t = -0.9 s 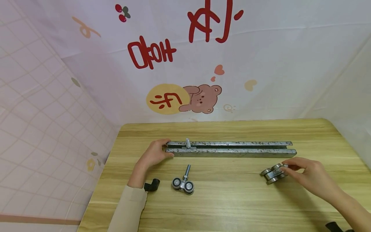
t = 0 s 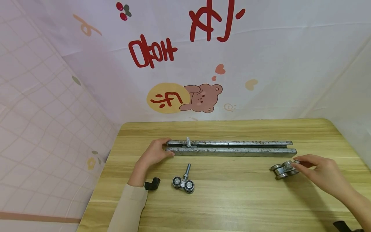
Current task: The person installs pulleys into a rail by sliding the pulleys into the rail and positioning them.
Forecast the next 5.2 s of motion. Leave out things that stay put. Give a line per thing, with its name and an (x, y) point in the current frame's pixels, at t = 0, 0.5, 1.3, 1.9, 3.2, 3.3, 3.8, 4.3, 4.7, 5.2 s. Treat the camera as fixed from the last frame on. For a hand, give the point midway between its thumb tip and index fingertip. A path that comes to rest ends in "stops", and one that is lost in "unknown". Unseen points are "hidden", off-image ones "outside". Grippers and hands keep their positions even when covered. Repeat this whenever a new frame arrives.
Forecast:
metal four-wheel pulley with bolt: (285, 169) (290, 168) (296, 166) (303, 164) (312, 159) (312, 158) (312, 154) (308, 152) (305, 150) (303, 149)
right hand: (296, 165) (302, 162) (309, 160) (316, 157) (327, 149) (328, 149) (328, 145) (323, 141) (319, 140) (315, 139)

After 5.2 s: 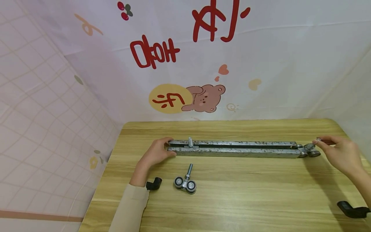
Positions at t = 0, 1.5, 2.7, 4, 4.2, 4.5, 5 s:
metal four-wheel pulley with bolt: (307, 150) (299, 149) (288, 148) (275, 147) (273, 147) (269, 147) (265, 147)
right hand: (319, 141) (307, 142) (296, 142) (281, 142) (278, 142) (274, 142) (269, 142)

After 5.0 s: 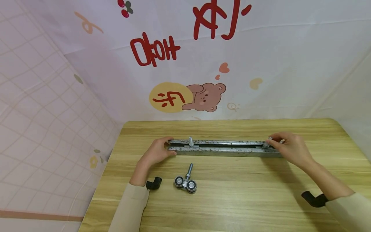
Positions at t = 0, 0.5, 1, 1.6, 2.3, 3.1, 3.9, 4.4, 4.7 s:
metal four-wheel pulley with bolt: (265, 146) (260, 146) (256, 145) (251, 145) (246, 145) (241, 145) (235, 145) (232, 145) (231, 145)
right hand: (269, 141) (264, 141) (259, 141) (253, 141) (249, 141) (245, 141) (238, 141) (235, 141) (234, 141)

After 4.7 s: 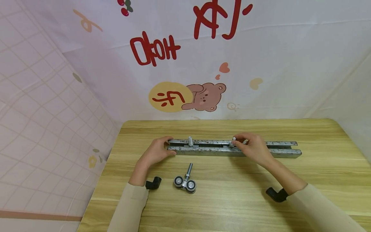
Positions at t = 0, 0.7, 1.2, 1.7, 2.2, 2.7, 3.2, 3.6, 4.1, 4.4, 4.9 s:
right hand: (234, 141) (231, 141) (213, 154) (199, 165) (192, 170) (190, 172) (194, 172) (197, 175) (196, 177) (196, 179) (195, 181)

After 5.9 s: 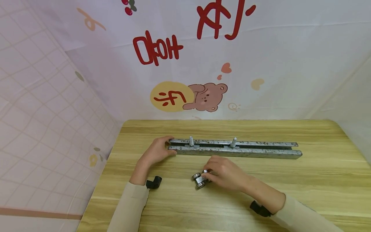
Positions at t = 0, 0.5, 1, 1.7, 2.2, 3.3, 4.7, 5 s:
metal four-wheel pulley with bolt: (201, 179) (207, 176) (213, 174) (221, 171) (227, 170) (241, 168) (259, 167) (265, 166)
right hand: (203, 176) (210, 174) (216, 171) (225, 167) (232, 167) (247, 165) (267, 164) (273, 164)

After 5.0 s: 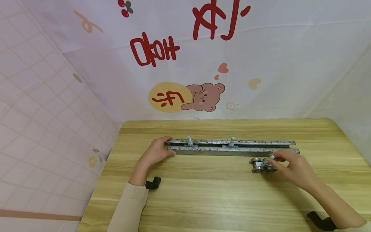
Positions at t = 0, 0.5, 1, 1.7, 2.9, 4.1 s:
metal four-wheel pulley with bolt: (263, 165) (271, 165) (278, 165) (287, 165) (302, 165) (313, 157)
right hand: (271, 163) (280, 163) (288, 162) (299, 160) (316, 158) (328, 148)

